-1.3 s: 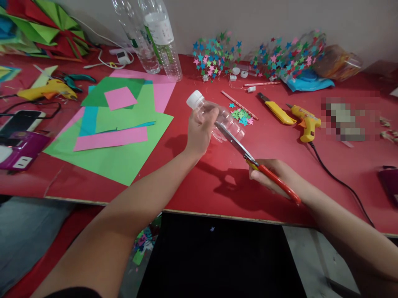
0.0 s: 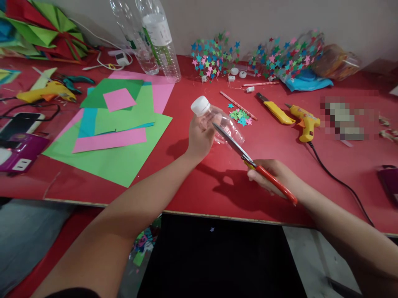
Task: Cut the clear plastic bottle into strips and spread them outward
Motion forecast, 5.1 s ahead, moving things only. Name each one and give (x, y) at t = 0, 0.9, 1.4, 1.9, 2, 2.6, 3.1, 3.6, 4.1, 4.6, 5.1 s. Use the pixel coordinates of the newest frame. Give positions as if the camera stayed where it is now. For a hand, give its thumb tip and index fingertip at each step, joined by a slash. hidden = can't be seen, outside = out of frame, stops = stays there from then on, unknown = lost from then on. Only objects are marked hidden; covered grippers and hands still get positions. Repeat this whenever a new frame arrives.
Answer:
clear plastic bottle with white cap: (218, 122) (216, 122) (216, 121) (216, 121) (216, 121) (216, 122) (218, 122) (218, 121) (218, 123) (219, 123) (239, 140)
scissors with red and yellow handles: (250, 161) (252, 161) (254, 162) (255, 161) (254, 160) (253, 159) (255, 160) (252, 158) (253, 159) (263, 146) (258, 143)
left hand: (226, 113)/(222, 116) (226, 116)/(224, 114) (223, 115)/(223, 114) (223, 118)/(220, 114) (222, 120)/(220, 114) (221, 120)/(218, 113) (225, 118)/(223, 115) (223, 117)/(220, 115) (223, 120)/(219, 117) (222, 116)/(220, 115) (240, 146)/(243, 126)
right hand: (242, 177)/(255, 183) (247, 176)/(255, 182) (244, 177)/(260, 184) (248, 173)/(255, 181) (248, 174)/(255, 180) (246, 171)/(258, 180) (249, 168)/(258, 183) (245, 172)/(254, 180) (243, 169)/(257, 180) (250, 157)/(263, 164) (255, 152)/(267, 154)

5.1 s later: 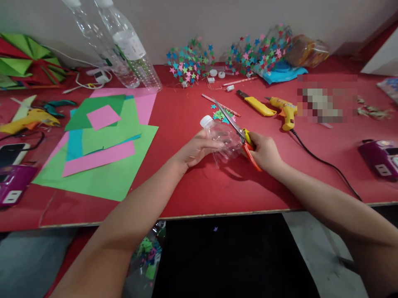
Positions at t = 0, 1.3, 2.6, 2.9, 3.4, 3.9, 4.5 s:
clear plastic bottle with white cap: (223, 138) (205, 129) (189, 120) (186, 119) (188, 119) (191, 121) (195, 122)
scissors with red and yellow handles: (243, 138) (239, 147) (240, 153) (239, 154) stops
left hand: (223, 144)/(225, 125) (208, 123)/(207, 122) (190, 110)/(188, 110) (189, 110)/(187, 110) (190, 110)/(188, 111) (193, 111)/(191, 112) (196, 112)/(197, 114)
right hand: (241, 147)/(253, 148) (234, 159)/(250, 157) (235, 167)/(253, 169) (233, 169)/(252, 171) (232, 171)/(248, 174) stops

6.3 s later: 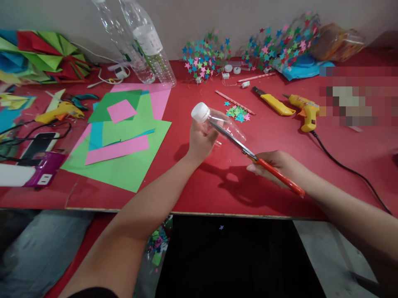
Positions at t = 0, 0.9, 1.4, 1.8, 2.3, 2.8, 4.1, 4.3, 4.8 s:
clear plastic bottle with white cap: (219, 125) (230, 136) (238, 136) (235, 137) (234, 137) (228, 138) (201, 118) stops
scissors with red and yellow handles: (252, 156) (258, 136) (259, 137) (254, 140) (250, 146) (248, 149) (254, 153) stops
left hand: (227, 120)/(220, 118) (237, 128)/(230, 123) (231, 138)/(239, 125) (227, 133)/(234, 128) (236, 133)/(238, 125) (237, 130)/(234, 127) (203, 108)/(200, 109) stops
right hand: (243, 171)/(266, 174) (250, 147)/(266, 152) (256, 146)/(270, 149) (253, 150)/(266, 150) (254, 155)/(262, 154) (251, 156)/(260, 156) (248, 169)/(264, 170) stops

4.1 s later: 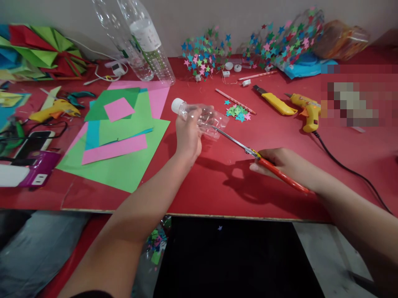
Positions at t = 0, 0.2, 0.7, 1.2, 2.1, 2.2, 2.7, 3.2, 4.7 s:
clear plastic bottle with white cap: (201, 118) (201, 117) (200, 116) (201, 116) (204, 118) (204, 118) (210, 120) (215, 122) (216, 124)
left hand: (202, 107)/(200, 108) (202, 107)/(199, 108) (200, 105)/(198, 107) (202, 104)/(202, 107) (204, 107)/(204, 108) (206, 108)/(205, 108) (211, 111)/(206, 110) (221, 113)/(213, 112) (222, 116)/(217, 114)

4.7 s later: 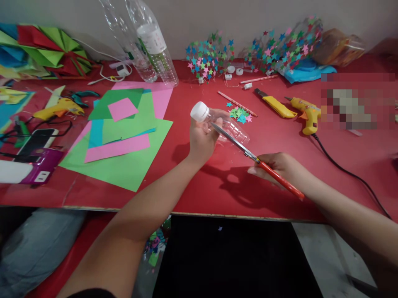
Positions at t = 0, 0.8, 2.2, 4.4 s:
clear plastic bottle with white cap: (220, 125) (234, 140) (238, 139) (204, 117)
scissors with red and yellow handles: (255, 159) (258, 140) (258, 140) (257, 152)
left hand: (226, 117)/(220, 115) (242, 132)/(234, 127) (240, 141)/(241, 132) (204, 102)/(207, 110)
right hand: (244, 172)/(264, 177) (253, 150)/(269, 154) (263, 152)/(270, 153) (249, 167)/(268, 170)

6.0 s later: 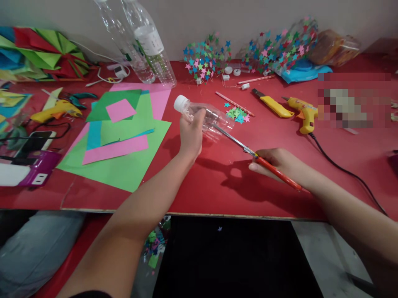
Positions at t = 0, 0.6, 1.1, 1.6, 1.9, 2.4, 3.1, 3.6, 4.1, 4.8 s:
clear plastic bottle with white cap: (203, 117) (205, 118) (209, 120) (212, 122) (212, 121) (217, 124) (218, 126) (218, 126) (211, 123) (239, 142)
scissors with red and yellow handles: (254, 154) (253, 155) (253, 155) (253, 156) (252, 157) (253, 158) (252, 159) (252, 158) (258, 147) (261, 137)
right hand: (245, 168)/(262, 171) (245, 169)/(263, 172) (244, 168)/(262, 172) (244, 169)/(261, 173) (243, 169)/(263, 173) (243, 170)/(261, 174) (242, 172)/(261, 175) (242, 171)/(263, 175) (245, 159)/(262, 163) (256, 147)/(269, 150)

